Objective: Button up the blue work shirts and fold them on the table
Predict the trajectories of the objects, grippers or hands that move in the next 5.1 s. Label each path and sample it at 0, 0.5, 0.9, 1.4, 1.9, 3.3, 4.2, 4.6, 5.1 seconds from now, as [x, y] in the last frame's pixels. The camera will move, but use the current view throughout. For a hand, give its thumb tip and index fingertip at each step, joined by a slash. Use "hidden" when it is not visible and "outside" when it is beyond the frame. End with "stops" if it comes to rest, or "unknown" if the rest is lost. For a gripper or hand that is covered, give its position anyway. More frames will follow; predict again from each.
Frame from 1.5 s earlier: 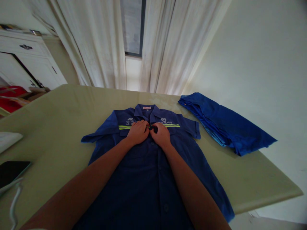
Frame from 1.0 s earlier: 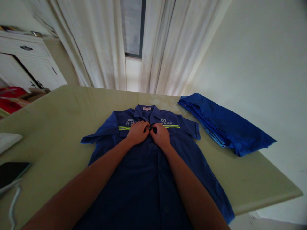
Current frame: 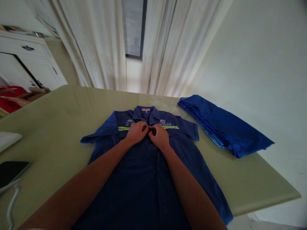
blue work shirt with yellow reflective stripe: [148, 162] [149, 163] [149, 163] [149, 163] [149, 163] [149, 162] [142, 153] [147, 153] [146, 160]
left hand: [148, 127]/[147, 129] [148, 128]/[148, 130] [148, 128]/[148, 130] [148, 128]/[147, 130] [147, 128]/[147, 130] [147, 129]/[150, 128] [144, 117]/[145, 111] [140, 131]/[146, 125] [148, 150]/[148, 150]
right hand: [151, 131]/[151, 130] [153, 131]/[151, 130] [151, 131]/[151, 130] [152, 131]/[151, 131] [152, 132]/[151, 131] [154, 128]/[153, 128] [149, 145]/[149, 136] [157, 139]/[152, 131] [151, 140]/[155, 140]

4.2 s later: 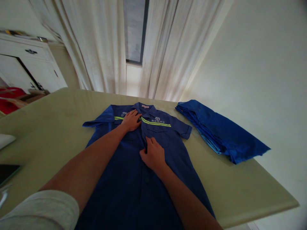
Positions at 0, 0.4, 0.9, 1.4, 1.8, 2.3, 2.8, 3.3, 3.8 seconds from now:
blue work shirt with yellow reflective stripe: [138, 157] [143, 157] [141, 164] [142, 165] [143, 163] [142, 166] stops
left hand: [142, 120]/[142, 115] [137, 134]/[143, 128] [144, 154]/[144, 153] [145, 154]/[144, 153] [146, 152]/[144, 150] [146, 153]/[143, 153] [145, 155]/[141, 156] [146, 152]/[141, 154] [147, 150]/[144, 153]
right hand: [145, 149]/[145, 139] [153, 143]/[148, 135] [147, 144]/[151, 144] [147, 154]/[149, 157] stops

